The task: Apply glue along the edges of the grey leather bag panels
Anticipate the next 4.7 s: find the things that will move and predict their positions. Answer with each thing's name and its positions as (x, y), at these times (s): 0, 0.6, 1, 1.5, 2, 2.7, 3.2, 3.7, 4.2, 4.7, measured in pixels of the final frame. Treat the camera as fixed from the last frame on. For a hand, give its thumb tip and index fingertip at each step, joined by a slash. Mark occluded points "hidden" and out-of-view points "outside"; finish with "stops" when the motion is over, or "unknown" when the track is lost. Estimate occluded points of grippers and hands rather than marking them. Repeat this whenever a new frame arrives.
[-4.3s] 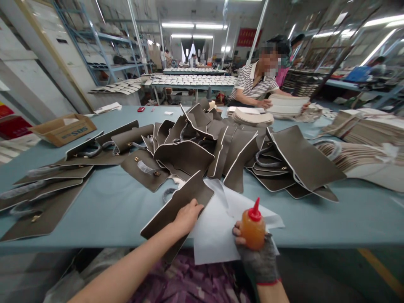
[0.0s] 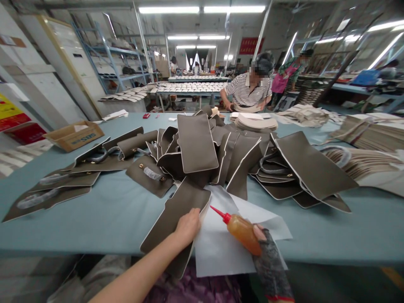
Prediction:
amber glue bottle with red nozzle: hidden (233, 216) (232, 213) (233, 217) (231, 232) (228, 256) (225, 270) (258, 244) (243, 228) (241, 228)
left hand: (197, 219)/(200, 214) (197, 216)/(203, 217) (197, 217)/(203, 216) (197, 217)/(203, 216) (197, 217)/(203, 216) (197, 217)/(203, 216) (197, 217)/(203, 215) (199, 218)/(202, 217) (205, 215)/(211, 205) (178, 208)/(175, 193)

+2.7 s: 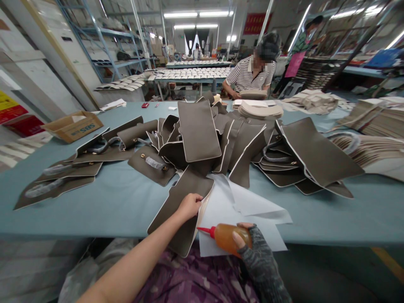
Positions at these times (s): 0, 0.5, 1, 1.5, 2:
amber glue bottle with red nozzle: (230, 238) (228, 251) (260, 228) (245, 213) (244, 213)
left hand: (200, 204)/(205, 203) (200, 204)/(205, 202) (201, 205)/(205, 203) (207, 202)/(213, 193) (181, 196)/(177, 182)
right hand: (237, 233)/(240, 227) (235, 242)/(237, 237) (269, 226)/(252, 217) (254, 214)/(241, 207) (254, 211)/(240, 208)

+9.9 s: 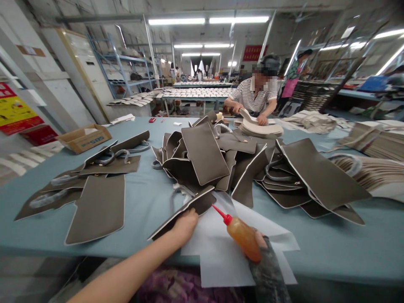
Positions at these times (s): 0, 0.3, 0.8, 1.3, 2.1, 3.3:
amber glue bottle with red nozzle: (243, 237) (237, 232) (233, 223) (229, 227) (217, 248) (233, 256)
right hand: (256, 234)/(254, 230) (244, 229)/(249, 226) (237, 224)/(243, 218) (233, 226)/(239, 221) (222, 243)/(227, 239) (244, 239)/(231, 243)

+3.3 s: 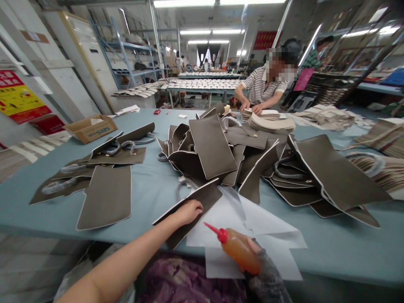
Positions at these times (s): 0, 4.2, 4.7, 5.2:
amber glue bottle with red nozzle: (239, 250) hidden (238, 230) (234, 224)
grey leather bag panel: (188, 207) (139, 194) stops
grey leather bag panel: (119, 156) hidden (171, 230) (172, 229)

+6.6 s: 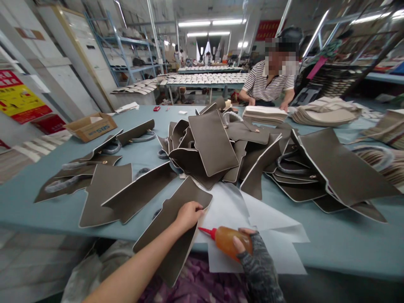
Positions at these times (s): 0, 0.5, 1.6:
amber glue bottle with red nozzle: (232, 242) (228, 263) (261, 244)
right hand: (237, 237)/(240, 232) (234, 255)/(237, 250) (270, 246)/(258, 233)

